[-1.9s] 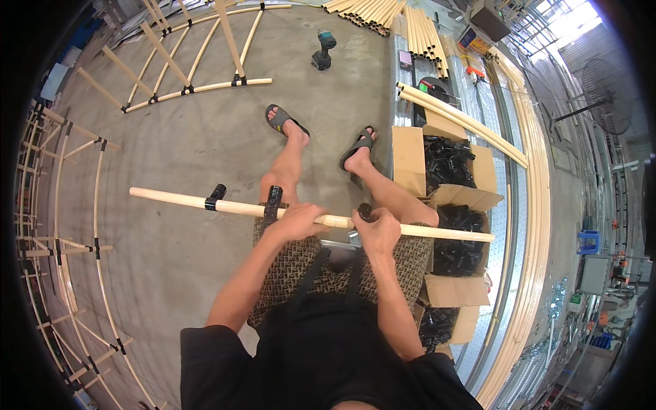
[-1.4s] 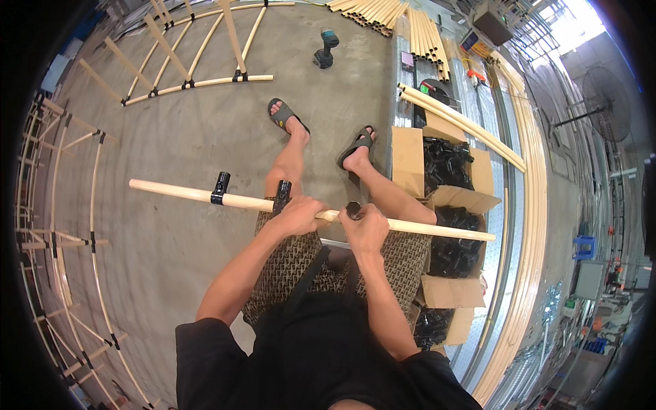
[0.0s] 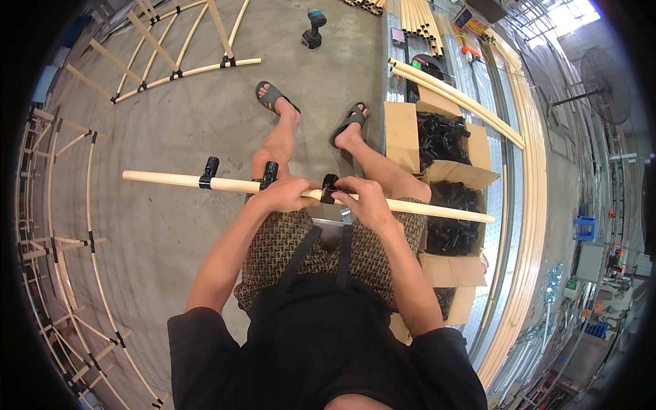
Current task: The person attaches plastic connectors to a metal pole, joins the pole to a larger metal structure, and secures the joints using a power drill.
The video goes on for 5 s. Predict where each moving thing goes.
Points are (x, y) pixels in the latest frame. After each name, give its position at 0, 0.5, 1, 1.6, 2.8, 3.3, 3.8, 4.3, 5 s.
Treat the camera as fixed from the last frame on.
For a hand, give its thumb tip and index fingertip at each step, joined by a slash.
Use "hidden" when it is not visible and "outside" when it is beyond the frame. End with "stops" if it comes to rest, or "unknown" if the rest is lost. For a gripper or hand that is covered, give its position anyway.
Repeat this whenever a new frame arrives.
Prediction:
left hand: (314, 205)/(317, 193) (317, 205)/(317, 191) (317, 206)/(315, 192) (319, 205)/(317, 194) (320, 204)/(316, 193) (319, 205)/(316, 192) (318, 205)/(321, 189) (332, 175)/(319, 180) (324, 172)/(322, 180)
right hand: (335, 195)/(339, 185) (342, 202)/(336, 193) (337, 179)/(336, 172) (337, 177)/(336, 175) (335, 173)/(335, 173) (335, 172)/(333, 172) (333, 171)/(330, 173) (334, 171)/(333, 171) (329, 184)/(332, 176)

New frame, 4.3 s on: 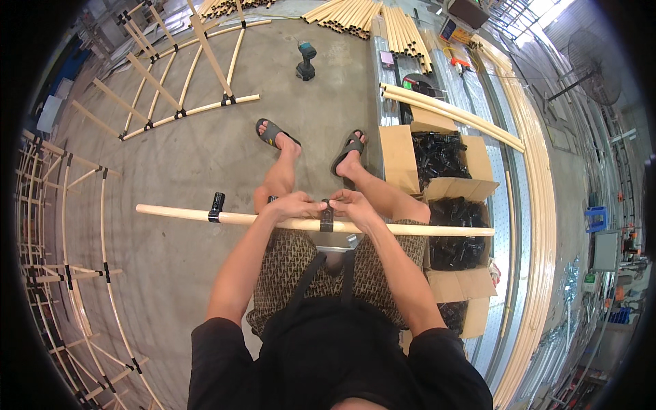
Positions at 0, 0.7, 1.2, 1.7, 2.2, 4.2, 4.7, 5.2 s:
long beige pole: (316, 224) (315, 224) (314, 225) (311, 223) (310, 225) (322, 210) (329, 203) (331, 207)
short black connector: (327, 215) (323, 219) (322, 218) (319, 218) (319, 220) hidden (310, 202) (319, 203)
left hand: (327, 206)/(317, 211) (321, 203)/(320, 211) (318, 203)/(316, 210) (318, 198)/(313, 209) (317, 199)/(313, 208) (295, 182)/(299, 183) (326, 184)/(311, 196) (334, 188)/(314, 182)
right hand: (330, 201)/(329, 201) (326, 214)/(328, 206) (325, 218)/(326, 210) (320, 216)/(324, 206) (322, 216)/(321, 201) (307, 199)/(308, 195) (452, 289)/(452, 284) (438, 357)/(435, 365)

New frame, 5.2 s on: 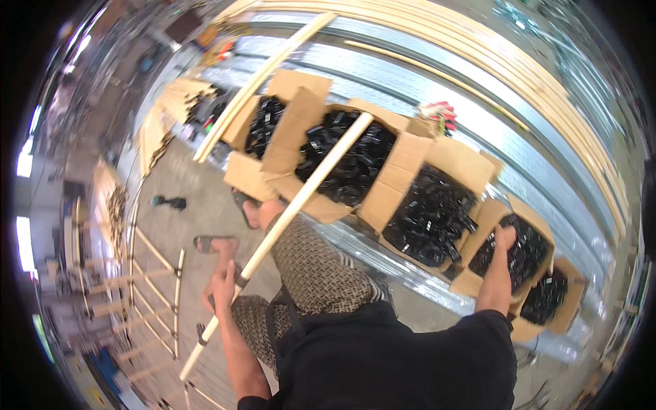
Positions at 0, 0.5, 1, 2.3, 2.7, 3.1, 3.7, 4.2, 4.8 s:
long beige pole: (249, 270) (264, 274) (261, 274) (261, 284) (261, 284) (262, 283) (244, 291) stops
short black connector: (240, 278) (257, 277) (250, 282) (248, 288) (249, 288) (250, 286) (229, 294) stops
long black cross connector: hidden hidden (516, 202) (366, 98) (358, 99) (305, 142) (229, 265) (240, 280) (241, 286)
left hand: (230, 264)/(228, 270) (246, 267)/(255, 284) (236, 268)/(242, 283) (239, 276)/(248, 290) (240, 278)/(246, 290) (237, 276)/(242, 282) (236, 286)/(238, 280) (244, 298)/(223, 283) (230, 300)/(223, 287)
right hand: (495, 223)/(503, 230) (512, 214)/(515, 219) (506, 210)/(514, 211) (361, 95)/(369, 106) (354, 97)/(365, 105) (307, 125)/(301, 137) (231, 260)/(231, 263) (245, 254)/(237, 280) (248, 259)/(239, 274)

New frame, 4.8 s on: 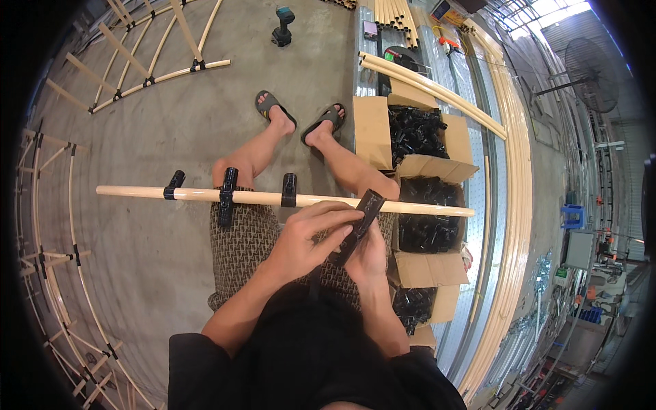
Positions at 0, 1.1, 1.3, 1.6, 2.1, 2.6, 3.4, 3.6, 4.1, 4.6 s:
long beige pole: (297, 201) (297, 201) (297, 201) (297, 201) (297, 201) (297, 201) (318, 201) (316, 200) (316, 201) (320, 203)
short black connector: (289, 190) (289, 190) (289, 190) (289, 190) (289, 190) (289, 190) (298, 179) (292, 181) stops
long black cross connector: (358, 227) (350, 224) (341, 221) (346, 218) (363, 216) (356, 216) (465, 222) (468, 227) (467, 216) (470, 219)
left hand: (346, 229)/(358, 215) (347, 212)/(342, 212) (334, 201)/(334, 205) (335, 208)/(339, 204) (341, 236)/(343, 224) (332, 225)/(336, 224) (319, 198)/(314, 197) (316, 200)/(310, 195) (318, 201)/(313, 196) (321, 202)/(317, 198)
right hand: (375, 211)/(352, 207) (370, 210)/(341, 205) (361, 220)/(336, 211) (356, 230)/(340, 216) (369, 231)/(356, 214) (360, 230)/(349, 214) (465, 228)/(463, 224) (474, 226)/(469, 224) (470, 208)/(465, 213) (462, 210)/(469, 215)

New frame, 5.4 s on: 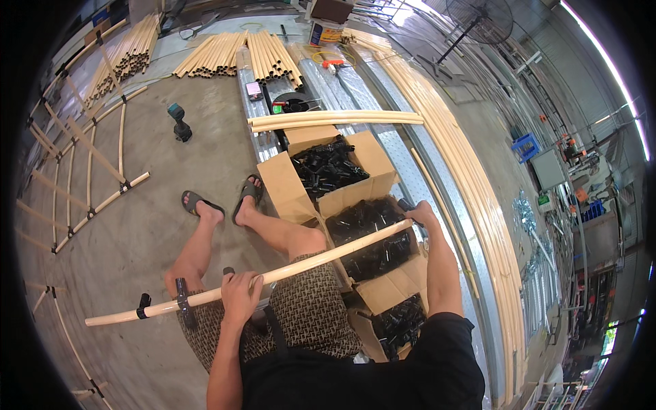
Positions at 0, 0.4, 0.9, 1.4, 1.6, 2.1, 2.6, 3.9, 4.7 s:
long black cross connector: (409, 209) (428, 220) (409, 221) (408, 216) (408, 220) (402, 222) (404, 222) (402, 230) (324, 257)
left hand: (261, 279)/(256, 277) (252, 280)/(248, 278) (254, 279)/(250, 277) (253, 279)/(250, 278) (255, 280)/(250, 278) (259, 280)/(254, 279) (272, 287)/(262, 274) (264, 289)/(256, 277) (265, 290)/(259, 277)
right hand: (406, 216)/(414, 216) (422, 222)/(429, 227) (411, 217)/(407, 219) (411, 212)/(409, 215) (403, 215)/(405, 215) (394, 220)/(400, 220) (403, 220)/(407, 223) (397, 241)/(404, 219) (317, 273)/(325, 250)

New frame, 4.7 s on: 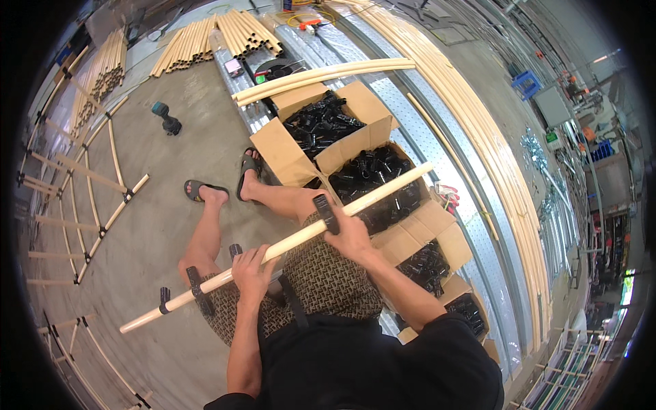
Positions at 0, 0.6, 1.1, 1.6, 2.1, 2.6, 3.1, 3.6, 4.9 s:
long beige pole: (269, 253) (266, 251) (257, 258) (250, 269) stops
short black connector: (236, 251) hidden hidden (225, 263) (221, 275) stops
long black cross connector: (327, 214) (301, 240) (300, 245) (296, 253) (290, 251) (272, 245) stops
short black connector: hidden hidden (421, 298) (426, 309) (368, 232) (317, 244) (315, 249) (307, 256) (298, 274)
left hand: (276, 259)/(267, 247) (255, 266)/(247, 255) (253, 271)/(250, 257) (256, 278)/(251, 263) (292, 246)/(285, 234) (314, 250)/(312, 233) (310, 262)/(302, 244) (300, 262)/(303, 256) (292, 276)/(292, 266)
right hand: (326, 233)/(330, 207) (415, 258)/(413, 254) (413, 306)/(418, 302) (423, 310)/(431, 307) (369, 248)/(372, 231) (322, 259)/(324, 241) (324, 249)/(320, 243) (314, 260)/(315, 252) (308, 283)/(298, 252)

